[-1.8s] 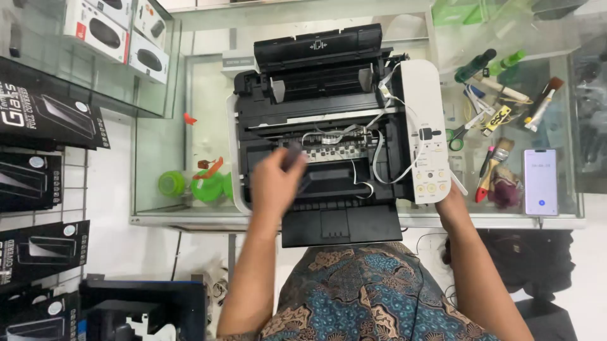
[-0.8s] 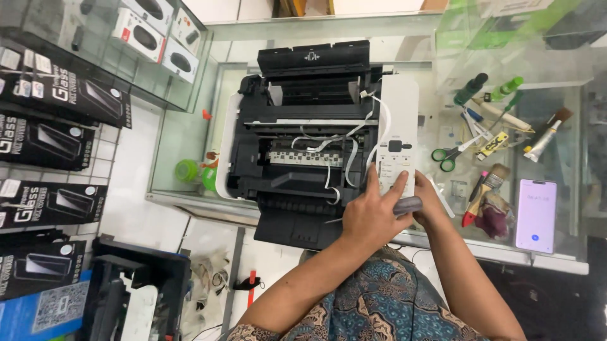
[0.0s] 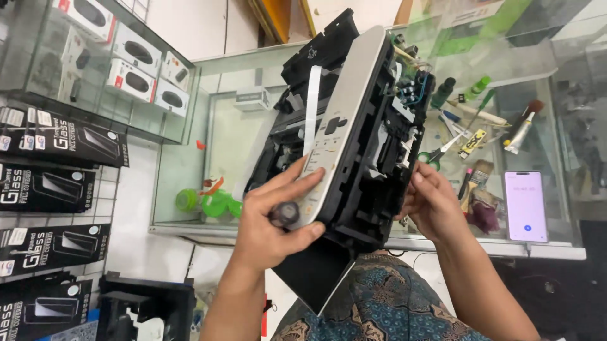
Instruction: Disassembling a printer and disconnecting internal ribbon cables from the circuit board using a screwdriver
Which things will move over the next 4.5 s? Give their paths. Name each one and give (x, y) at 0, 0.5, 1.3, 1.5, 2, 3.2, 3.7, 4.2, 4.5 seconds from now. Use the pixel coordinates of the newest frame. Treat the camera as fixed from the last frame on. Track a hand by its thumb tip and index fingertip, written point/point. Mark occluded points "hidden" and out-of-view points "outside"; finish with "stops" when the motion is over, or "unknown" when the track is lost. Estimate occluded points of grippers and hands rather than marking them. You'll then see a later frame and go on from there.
black and white printer: (346, 152) (354, 143) (323, 133) (314, 126) (270, 120) (262, 149) (248, 162) (257, 164) (245, 166)
screwdriver with translucent handle: (285, 215) (226, 207) (214, 201) (197, 188) (139, 140) (125, 121) (125, 97) (81, 98) outside
left hand: (322, 231)/(315, 173) (261, 226)/(267, 161) (240, 213)/(252, 156) (225, 199)/(233, 145) (160, 131)/(174, 120) (142, 110)/(151, 122) (142, 90)/(146, 101) (113, 86)/(108, 85) outside
right hand: (416, 178)/(404, 177) (400, 190)/(398, 185) (378, 172)/(386, 172) (367, 163)/(370, 162) (290, 189)/(293, 171) (344, 189)/(372, 170) (332, 230)/(371, 180) (324, 238)/(384, 141) (317, 240)/(377, 155)

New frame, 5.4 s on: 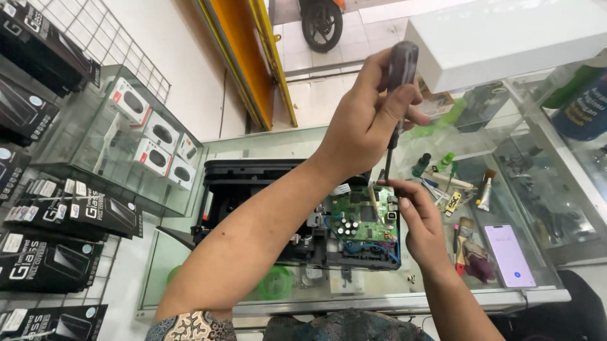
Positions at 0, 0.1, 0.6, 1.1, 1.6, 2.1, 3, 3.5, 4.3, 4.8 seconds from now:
screwdriver with translucent handle: (400, 81) (371, 56) (354, 133) (354, 136) stops
left hand: (410, 91)/(411, 57) (380, 70)/(384, 44) (356, 153)/(338, 142) (355, 149)/(340, 144) (353, 149)/(340, 141) (354, 153)/(340, 147) (357, 152)/(338, 148) (354, 152)/(338, 148) (337, 145)/(334, 149) (344, 146)/(336, 145)
right hand: (402, 199)/(387, 184) (403, 199)/(389, 185) (400, 212)/(393, 202) (351, 197)/(364, 192) (360, 189)/(362, 188) (364, 187)/(366, 195) (376, 182)/(364, 176) (356, 195)/(343, 203) (345, 206)/(346, 190) (351, 196)/(345, 196)

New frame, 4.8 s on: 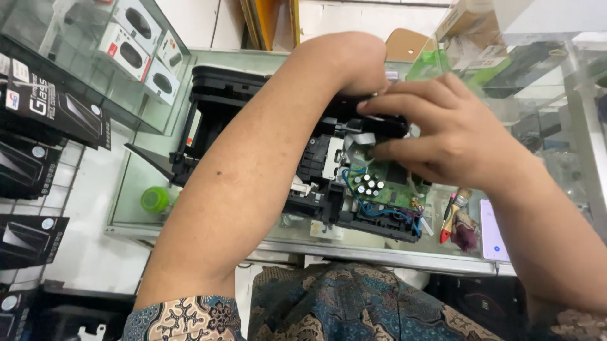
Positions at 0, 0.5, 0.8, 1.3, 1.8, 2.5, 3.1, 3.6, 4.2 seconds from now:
black and white printer: (303, 156) (308, 156) (304, 156) (309, 159) (307, 165) (303, 162) (303, 167) (307, 174) (305, 175)
screwdriver with translucent handle: (392, 76) (389, 77) (386, 75) (387, 77) (388, 78) (382, 83) (385, 89) stops
white flat ribbon cable: (360, 141) (354, 145) (355, 148) (362, 138) hidden hidden (360, 153) (363, 155) (358, 162)
left hand: (379, 84)/(366, 81) (386, 99)/(367, 93) (386, 93)/(371, 83) (393, 97)/(374, 85) (391, 103)/(374, 87) (385, 99)/(364, 90) (391, 107)/(370, 92) (390, 108)/(367, 96) (390, 108)/(369, 98)
right hand: (380, 151)/(373, 150) (382, 139)/(375, 150) (364, 135)/(382, 148) (365, 146)/(381, 151) (364, 151)/(377, 151) (369, 168)/(351, 150) (371, 197)/(378, 175) (392, 187)/(370, 185) (374, 170)/(387, 162)

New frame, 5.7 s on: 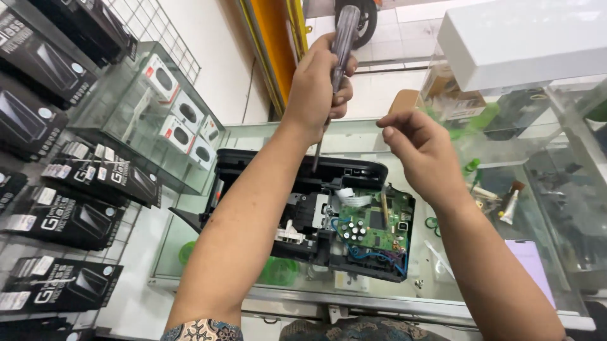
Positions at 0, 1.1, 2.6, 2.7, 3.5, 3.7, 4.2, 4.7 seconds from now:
screwdriver with translucent handle: (341, 57) (296, 36) (416, 100) (428, 97) (420, 202) (418, 188) (390, 206) (402, 205)
left hand: (335, 60)/(356, 43) (292, 25)/(291, 25) (407, 70)/(395, 99) (414, 71)/(400, 103) (420, 122)/(386, 135) (412, 127)/(396, 129) (386, 160)/(390, 142) (334, 175)/(375, 124)
right hand: (387, 129)/(382, 127) (422, 113)/(410, 114) (468, 92)/(436, 56) (486, 84)/(450, 47) (433, 217)/(414, 194) (433, 196)/(417, 181) (407, 214)/(386, 200) (417, 210)/(401, 198)

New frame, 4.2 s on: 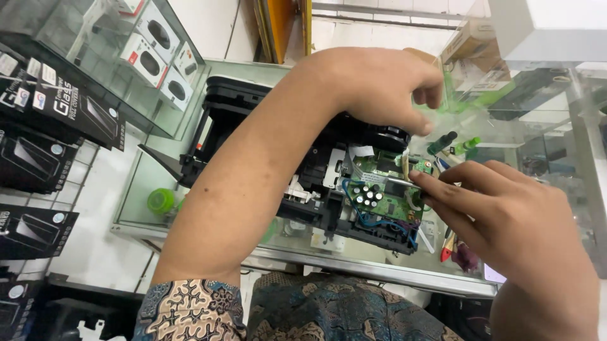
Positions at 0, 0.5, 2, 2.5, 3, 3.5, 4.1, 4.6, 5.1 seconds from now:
screwdriver with translucent handle: (417, 187) (431, 186) (411, 168) (410, 162) (407, 159) (404, 158) (409, 165) (419, 169) (407, 169)
white flat ribbon cable: (362, 152) (374, 161) (365, 153) (364, 154) (364, 154) (363, 152) (363, 156) stops
left hand: (426, 131)/(429, 108) (355, 140)/(413, 81) (354, 158)/(362, 116) (354, 158)/(361, 117) (355, 159)/(363, 115) (358, 157)/(363, 113) (354, 160)/(374, 105) (354, 159)/(366, 112) (354, 161)/(367, 113)
right hand: (435, 198)/(414, 179) (448, 195)/(433, 178) (455, 182)/(410, 167) (453, 179)/(414, 160) (444, 172)/(414, 157) (447, 172)/(411, 155) (448, 184)/(409, 166) (468, 193)/(425, 169) (461, 193)/(414, 171)

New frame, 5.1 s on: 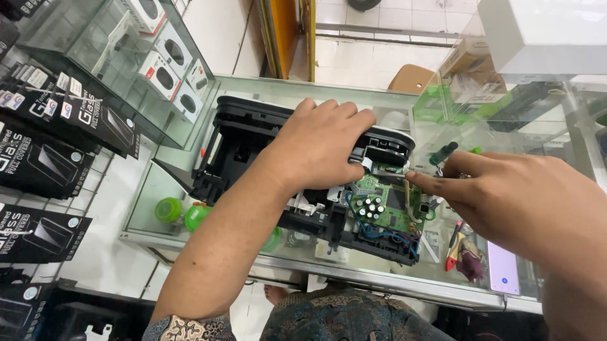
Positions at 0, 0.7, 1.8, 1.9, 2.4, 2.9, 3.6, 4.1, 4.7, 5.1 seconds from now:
black and white printer: (307, 184) (307, 183) (319, 175) (321, 177) (326, 175) (319, 184) (317, 184) (320, 185) (320, 181) (323, 179)
screwdriver with translucent handle: (410, 176) (434, 180) (443, 178) (443, 178) (446, 169) (409, 190) (410, 182) (429, 190) (438, 197) (434, 203)
white flat ribbon cable: (367, 168) (368, 174) (386, 177) (382, 179) (376, 175) (372, 185) (369, 189) (373, 188) (375, 181) (379, 182)
left hand: (359, 168)/(370, 124) (366, 171)/(387, 106) (371, 178)/(374, 175) (378, 175)/(369, 175) (367, 174)/(353, 179) (369, 199)/(353, 183) (375, 189)/(357, 186) (369, 173)/(364, 164) (361, 160)/(363, 161) (375, 159)/(373, 152)
right hand: (462, 199)/(416, 178) (455, 199)/(432, 165) (423, 184)/(423, 160) (423, 185)/(424, 161) (453, 186)/(449, 155) (436, 209)/(413, 184) (430, 204)/(419, 179) (439, 206)/(428, 180) (404, 210)/(413, 174) (405, 212)/(413, 173)

